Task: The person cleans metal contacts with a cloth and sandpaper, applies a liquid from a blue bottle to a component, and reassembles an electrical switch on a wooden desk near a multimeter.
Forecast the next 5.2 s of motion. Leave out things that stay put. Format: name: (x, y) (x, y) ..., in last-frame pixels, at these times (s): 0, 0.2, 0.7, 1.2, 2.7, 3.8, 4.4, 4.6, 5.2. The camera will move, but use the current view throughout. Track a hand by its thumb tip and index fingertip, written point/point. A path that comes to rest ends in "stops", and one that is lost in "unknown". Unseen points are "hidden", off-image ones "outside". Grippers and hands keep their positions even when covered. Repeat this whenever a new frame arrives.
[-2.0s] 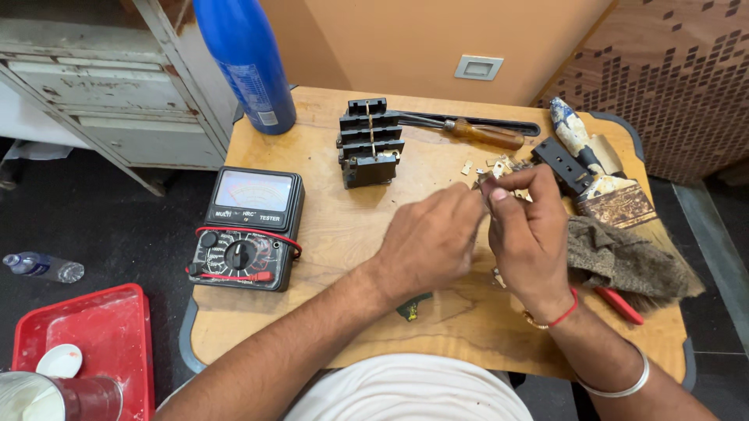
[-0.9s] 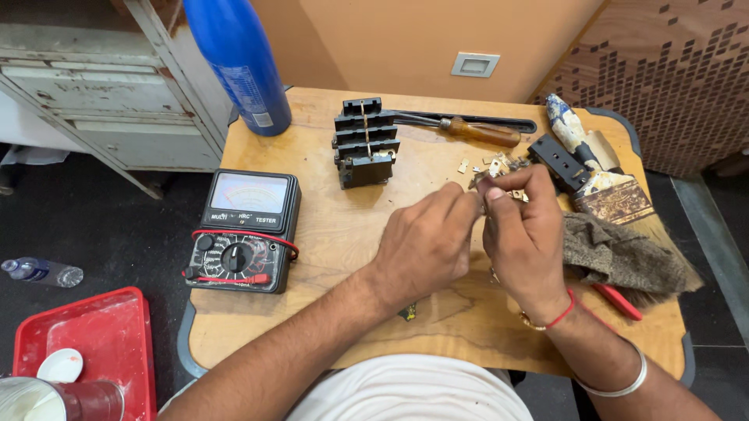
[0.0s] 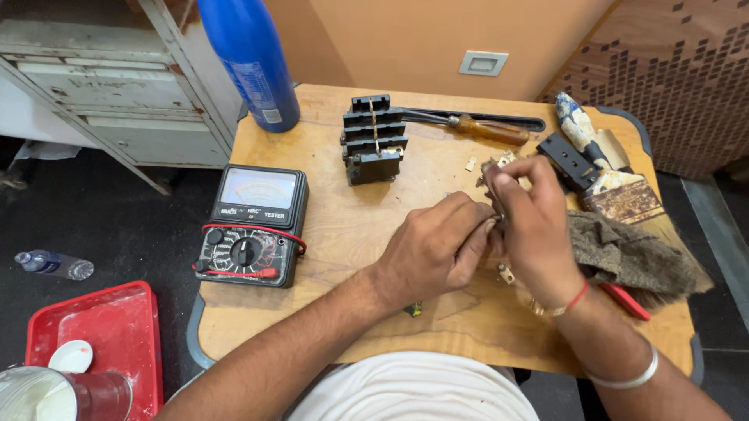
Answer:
small metal contact piece: (500, 218) (496, 206) (501, 204) hidden hidden hidden hidden hidden (683, 182)
maroon sandpaper piece: (490, 175) (483, 175) (473, 200) (459, 232) stops
brown cloth rag: (630, 254) (630, 254) (589, 239) (510, 258) (488, 192) (489, 210) (499, 211) (510, 213) (648, 212)
left hand: (486, 229)/(488, 215) (482, 212)/(482, 203) (486, 210)/(504, 202) (510, 225)/(519, 216) (476, 217)/(463, 206) (467, 218)/(465, 200) (489, 218)/(474, 201) (486, 208)/(475, 197) (639, 258)/(642, 194)
right hand: (500, 177)/(499, 180) (496, 180)/(497, 175) (592, 279)/(593, 244) (540, 215)/(529, 195) (498, 254)/(525, 222) (505, 245)/(533, 224) (546, 243)/(555, 227) (574, 220)/(584, 213) (713, 201)/(715, 197)

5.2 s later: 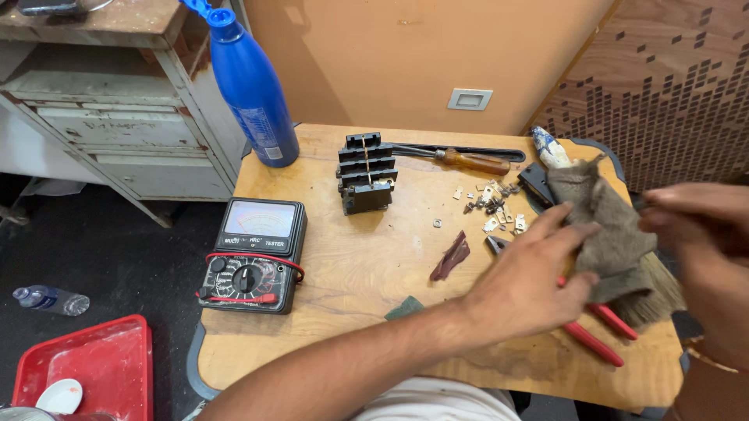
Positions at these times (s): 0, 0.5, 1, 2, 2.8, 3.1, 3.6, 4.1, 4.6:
small metal contact piece: (640, 205) (470, 242) (390, 248) (416, 249) (426, 255) (429, 257) (442, 259) (454, 264) (451, 262)
green sandpaper piece: (405, 309) (405, 309) (383, 319) (419, 247) (434, 255) (434, 251) (429, 240) (438, 232) (434, 237)
left hand: (600, 273)/(598, 216) (468, 253)/(470, 234) (382, 257)/(386, 247) (408, 257)/(409, 252) (401, 256)/(399, 248) (418, 258)/(420, 254) (436, 264)/(434, 263) (447, 268)/(443, 266) (446, 268)/(443, 266)
right hand: (667, 220)/(668, 217) (486, 248)/(484, 233) (421, 338)/(395, 302) (461, 265)/(454, 262) (459, 266)/(442, 264) (466, 251)/(454, 233) (468, 244)/(462, 232) (478, 235)/(471, 218) (479, 236)/(469, 219)

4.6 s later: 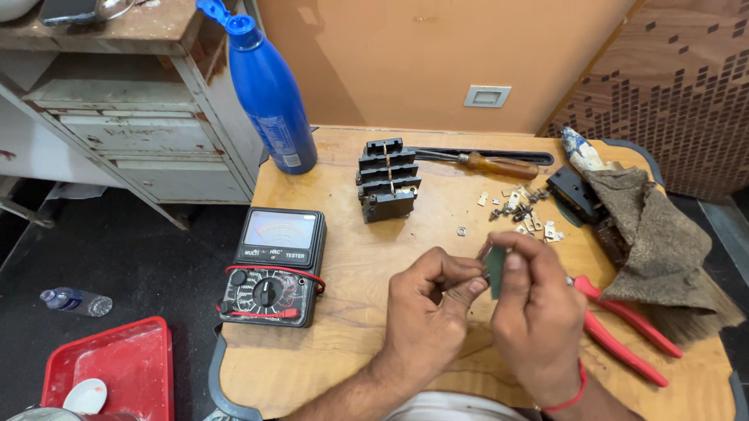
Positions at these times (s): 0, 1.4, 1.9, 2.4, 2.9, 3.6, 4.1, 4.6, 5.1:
small metal contact piece: (485, 276) (497, 273) (491, 274) (485, 269) (483, 263) (484, 255) (487, 272) (488, 276) (478, 273)
green sandpaper piece: (495, 269) (512, 271) (502, 273) (496, 279) (493, 284) (500, 268) (499, 262) (496, 267) (487, 275)
left hand: (480, 282)/(476, 280) (484, 279)/(482, 272) (487, 285)/(484, 280) (485, 279)/(480, 276) (479, 270)/(473, 273) (472, 257)/(480, 251) (481, 273)/(482, 270) (483, 275)/(479, 274) (477, 276)/(471, 273)
right hand: (517, 250)/(506, 232) (529, 252)/(519, 235) (520, 253)/(512, 236) (518, 253)/(508, 238) (510, 260)/(500, 244) (511, 258)/(502, 237) (511, 247)/(503, 232) (504, 250)/(492, 238) (504, 256)/(487, 244)

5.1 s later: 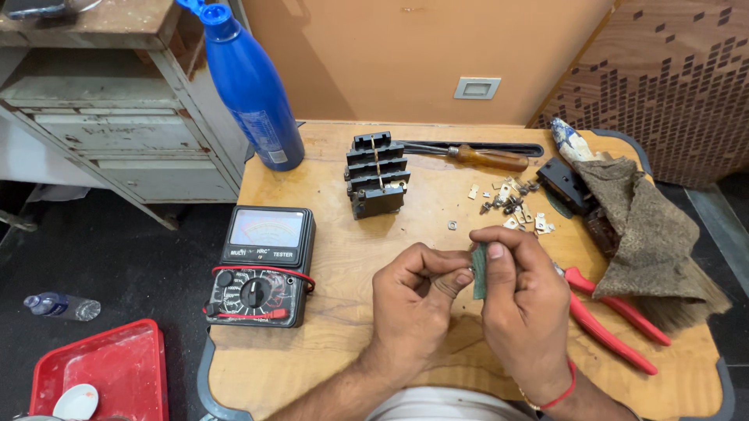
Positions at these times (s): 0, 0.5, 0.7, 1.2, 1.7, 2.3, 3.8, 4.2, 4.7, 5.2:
small metal contact piece: (470, 269) (482, 265) (480, 264) (491, 270) (496, 273) (497, 278) (504, 280) (503, 278) (508, 275) (502, 270)
green sandpaper piece: (479, 270) (489, 270) (488, 272) (502, 263) (508, 255) (509, 272) (513, 274) (513, 275) (545, 259) (512, 281)
left hand: (469, 272)/(463, 269) (477, 274)/(473, 268) (478, 273)/(475, 267) (479, 272)/(476, 268) (483, 275)/(478, 271) (492, 274)/(488, 273) (493, 283)/(494, 276) (492, 281)/(497, 274) (496, 282)/(495, 271) (496, 284)/(497, 261)
right hand: (495, 251)/(478, 239) (510, 246)/(497, 234) (513, 244)/(502, 230) (519, 249)/(505, 237) (523, 248)/(509, 236) (535, 238)/(523, 227) (537, 253)/(525, 240) (537, 246)/(526, 235) (570, 240)/(554, 228) (533, 257)/(528, 244)

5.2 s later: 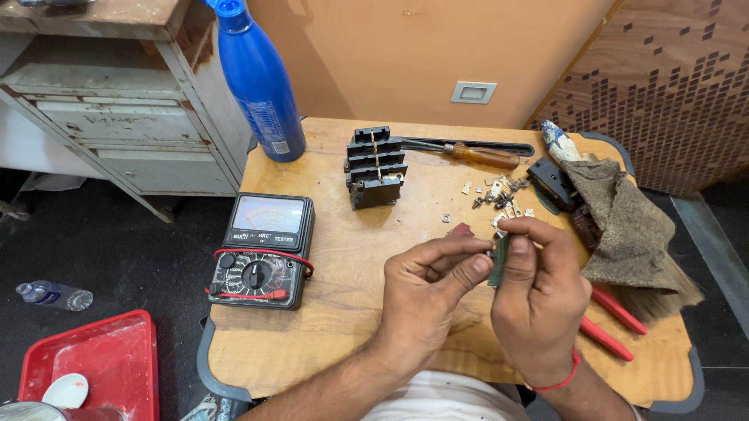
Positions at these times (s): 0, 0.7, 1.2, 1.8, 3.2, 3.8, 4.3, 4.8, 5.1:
green sandpaper piece: (499, 261) (490, 255) (497, 247) (476, 281) (503, 246) (490, 255) (501, 258) (502, 254) (499, 249)
left hand: (484, 265)/(486, 245) (477, 259)/(478, 252) (476, 260)/(475, 251) (474, 261)/(476, 254) (477, 255)/(480, 243) (472, 258)/(473, 247) (475, 263)/(480, 259) stops
right hand: (518, 238)/(515, 228) (507, 234)/(500, 221) (512, 235)/(510, 224) (510, 241)/(513, 229) (527, 242)/(507, 239) (513, 242)/(506, 235) (520, 238)/(514, 232) (525, 246)/(517, 240) (521, 243)/(510, 237)

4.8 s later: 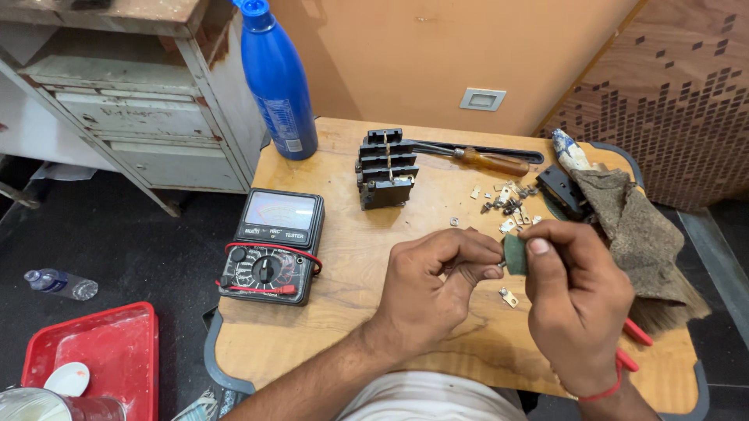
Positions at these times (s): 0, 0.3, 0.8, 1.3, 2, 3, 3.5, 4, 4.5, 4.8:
small metal contact piece: (501, 264) (499, 261) (501, 262) (495, 252) (486, 245) (476, 242) (487, 259) (497, 262) (482, 251) (482, 251)
green sandpaper piece: (515, 254) (512, 248) (515, 253) (508, 264) (502, 256) (490, 252) (501, 244) (512, 241) (495, 262) (495, 264)
left hand: (491, 263)/(492, 257) (489, 265)/(489, 257) (490, 261)/(492, 257) (488, 258)/(494, 256) (474, 241)/(480, 245) (468, 239)/(472, 240) (480, 256)/(485, 252) (485, 258)/(492, 257) (476, 251)/(482, 247) (475, 250)/(482, 241)
right hand: (538, 246)/(531, 240) (534, 243)/(524, 237) (538, 247)/(529, 239) (531, 251)/(522, 245) (527, 242)/(515, 234) (507, 238)/(496, 235) (523, 231)/(509, 229) (534, 228)/(517, 228) (521, 241)/(512, 238) (522, 243)/(512, 242)

